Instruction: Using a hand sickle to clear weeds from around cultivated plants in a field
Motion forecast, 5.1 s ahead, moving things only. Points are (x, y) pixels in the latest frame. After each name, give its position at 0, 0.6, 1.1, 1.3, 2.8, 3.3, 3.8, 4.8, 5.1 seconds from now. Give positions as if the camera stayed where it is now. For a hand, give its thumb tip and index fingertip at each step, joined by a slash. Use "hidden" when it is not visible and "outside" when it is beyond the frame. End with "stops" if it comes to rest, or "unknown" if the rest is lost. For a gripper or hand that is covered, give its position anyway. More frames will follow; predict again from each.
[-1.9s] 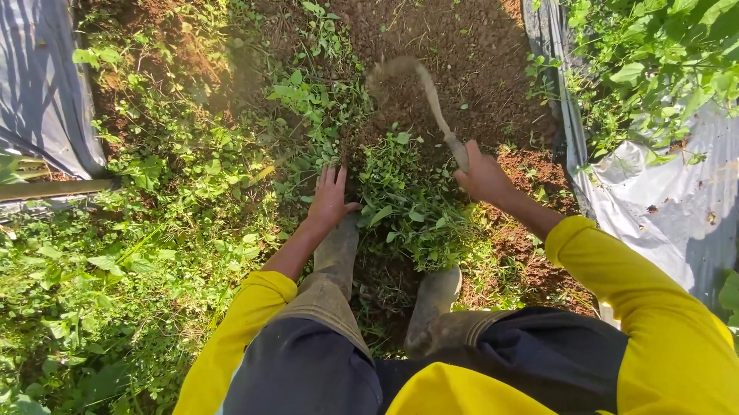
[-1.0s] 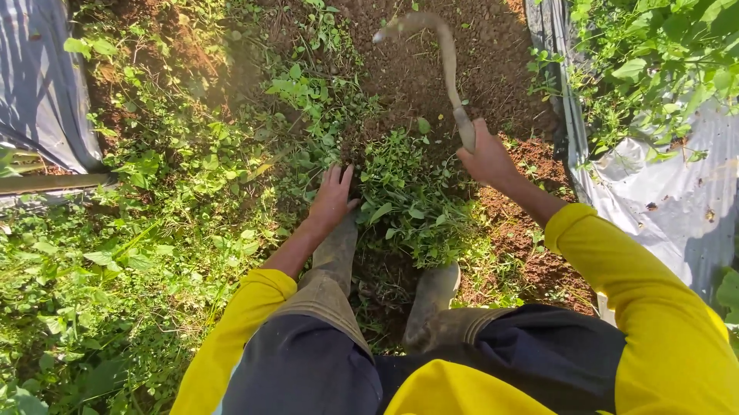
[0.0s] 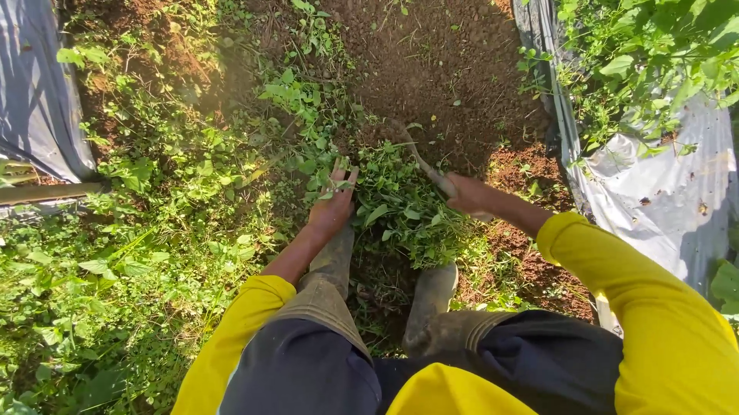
curved hand sickle: (421, 163) (462, 131) (436, 170) (445, 185) (444, 204) (468, 159) (450, 186) (455, 197) (519, 142)
clump of leafy weeds and soil: (404, 202) (404, 202) (404, 202) (404, 202) (411, 211) stops
left hand: (353, 204)/(360, 174) (377, 192)/(346, 140) (383, 204)/(358, 145) (391, 197)/(383, 134) (392, 200)/(393, 161) (393, 220)/(407, 173) (408, 218)/(405, 172) (405, 203)/(410, 182) (404, 204)/(409, 183)
right hand: (447, 203)/(444, 184) (477, 191)/(483, 171) (454, 223)/(457, 206) (463, 238)/(466, 224) (461, 256)/(461, 240) (476, 219)/(480, 208) (456, 243)/(459, 231) (465, 255)/(470, 242) (486, 213)/(493, 200)

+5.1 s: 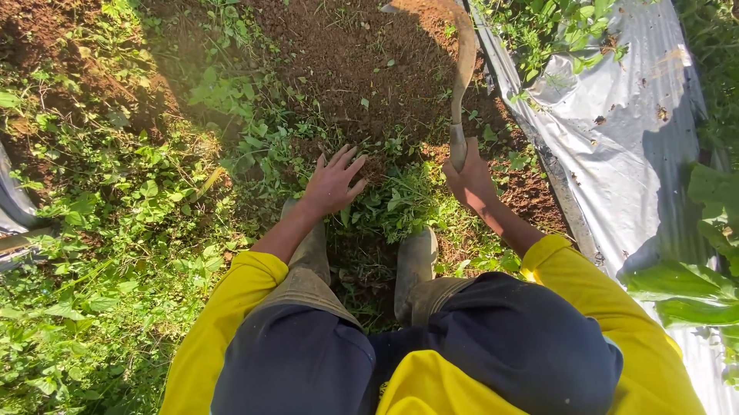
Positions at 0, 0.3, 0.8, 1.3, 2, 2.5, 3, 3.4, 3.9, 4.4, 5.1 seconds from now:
curved hand sickle: (460, 88) (430, 185) (428, 82) (411, 151) (418, 176) (431, 131) (422, 179) (402, 125) (377, 153) (395, 87) (404, 142)
left hand: (365, 179)/(366, 156) (365, 187)/(367, 164) (364, 186)/(365, 163) (366, 188)/(364, 165) (368, 183)/(367, 156) (370, 189)/(365, 153) (369, 194)/(369, 155) (366, 195)/(364, 155) (331, 152)/(313, 122) (320, 162)/(305, 145) (342, 182)/(329, 157)
right hand: (444, 169)/(450, 154) (443, 238)/(445, 225) (423, 156)/(430, 140) (437, 209)/(440, 195) (442, 234)/(442, 215) (447, 192)/(450, 176) (443, 235)/(446, 216) (427, 188)/(431, 171) (407, 200)/(404, 180) (417, 153)/(424, 134) (431, 202)/(437, 184)

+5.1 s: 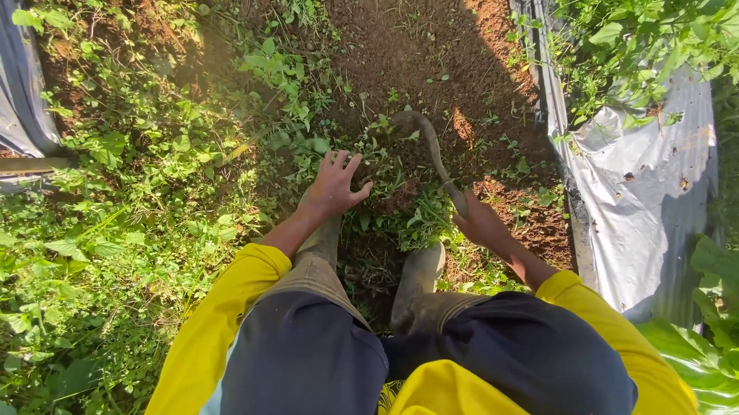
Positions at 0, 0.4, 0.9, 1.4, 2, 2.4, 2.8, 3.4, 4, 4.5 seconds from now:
curved hand sickle: (436, 158) (410, 162) (466, 145) (464, 191) (460, 208) (480, 195) (468, 182) (460, 213) (437, 234) (410, 235)
clump of leafy weeds and soil: (390, 194) (390, 194) (390, 194) (390, 194) (390, 194) (390, 194) (390, 194) (393, 194) (388, 197) (373, 189)
left hand: (369, 183)/(361, 156) (374, 193)/(366, 158) (374, 188)/(367, 155) (379, 194)/(367, 155) (379, 195)/(366, 156) (380, 187)/(352, 144) (385, 189)/(361, 152) (381, 196)/(356, 150) (388, 209)/(359, 153) (376, 190)/(344, 140)
right hand: (450, 222)/(459, 206) (435, 217)/(436, 200) (472, 207)/(474, 195) (470, 245)/(476, 227) (468, 263)/(475, 246) (484, 250)/(489, 237) (483, 242)/(488, 244) (462, 241)/(471, 243) (439, 264)/(439, 258) (409, 252)/(405, 246)

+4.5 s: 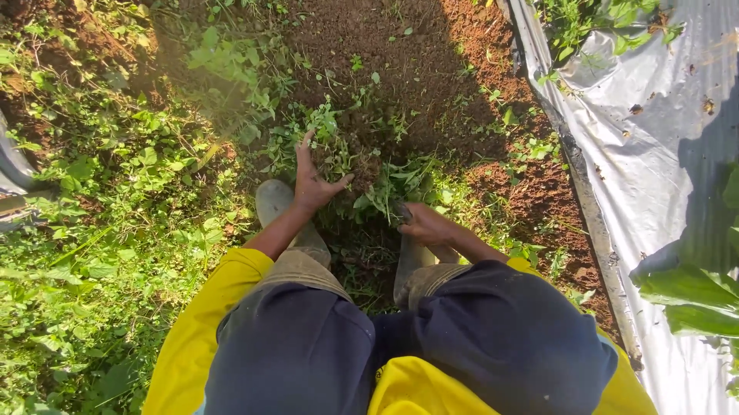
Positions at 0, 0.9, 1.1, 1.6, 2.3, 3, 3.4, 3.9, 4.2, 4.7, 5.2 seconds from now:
curved hand sickle: (401, 210) (356, 105) (338, 80) hidden hidden hidden hidden hidden hidden hidden hidden
clump of leafy weeds and soil: (358, 167) (304, 96) (276, 77) (1, 4) hidden hidden hidden hidden hidden hidden hidden
left hand: (353, 170)/(309, 124) (276, 58)/(185, 15) (226, 43)/outside unknown
right hand: (402, 227)/(397, 223) (356, 132)/(364, 131) (329, 120)/(338, 119) unknown

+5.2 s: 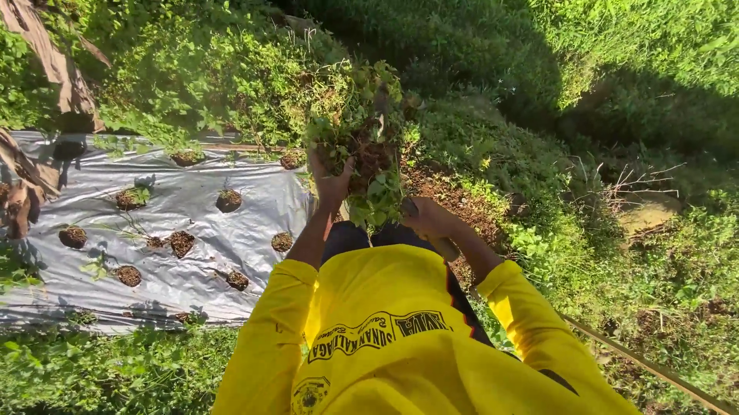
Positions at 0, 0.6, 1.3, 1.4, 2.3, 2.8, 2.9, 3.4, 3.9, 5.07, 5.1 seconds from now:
curved hand sickle: (408, 206) (395, 120) (372, 83) (368, 83) (354, 56) (346, 56) (346, 56) (317, 113) (286, 149) (298, 140) (298, 139)
clump of leafy weeds and soil: (361, 159) (351, 94) (319, 96) stops
left hand: (348, 159)/(305, 142) (330, 67)/(286, 46) (291, 192)/(285, 194) (297, 210)/(294, 215) (293, 207)/(292, 206) (296, 202)/(295, 207) (293, 200)/(294, 209) (253, 172)/(256, 174) (242, 149)/(246, 132) (255, 145)/(260, 128) (256, 145)/(261, 127)
right hand: (404, 217)/(399, 208) (392, 132)/(391, 124) (380, 97)/(383, 84) (377, 97)/(380, 85) (362, 78)/(364, 78) (349, 85)/(361, 83) (350, 84)/(358, 85) (346, 139)/(353, 123) (333, 152)/(327, 135) (352, 149)/(347, 132) (352, 148)/(348, 131)

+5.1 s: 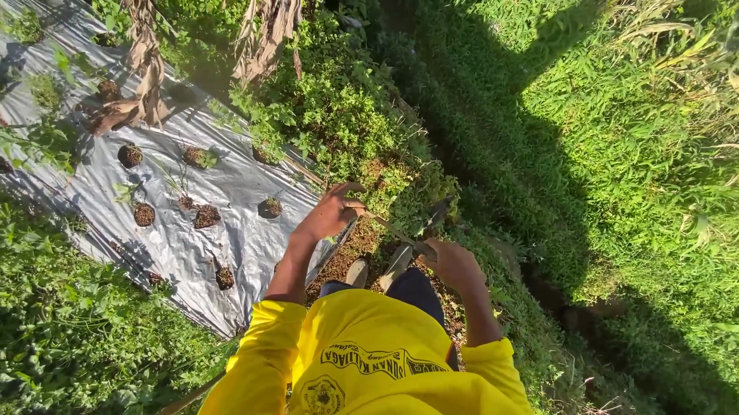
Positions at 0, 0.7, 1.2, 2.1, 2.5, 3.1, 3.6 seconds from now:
curved hand sickle: (387, 226) (404, 223) (417, 222) (441, 219) (452, 216) (466, 218) (467, 219)
left hand: (356, 213)/(369, 202) (363, 201)/(378, 187) (406, 180)/(402, 183) (420, 175)/(415, 178) (430, 176)/(423, 180) (443, 174)/(433, 179) (444, 175)/(432, 180)
right hand: (422, 258)/(425, 240) (433, 258)/(440, 245) (444, 258)/(450, 248) (468, 264)/(471, 258) (479, 262)/(482, 258) (489, 266)/(493, 261) (488, 267)/(492, 264)

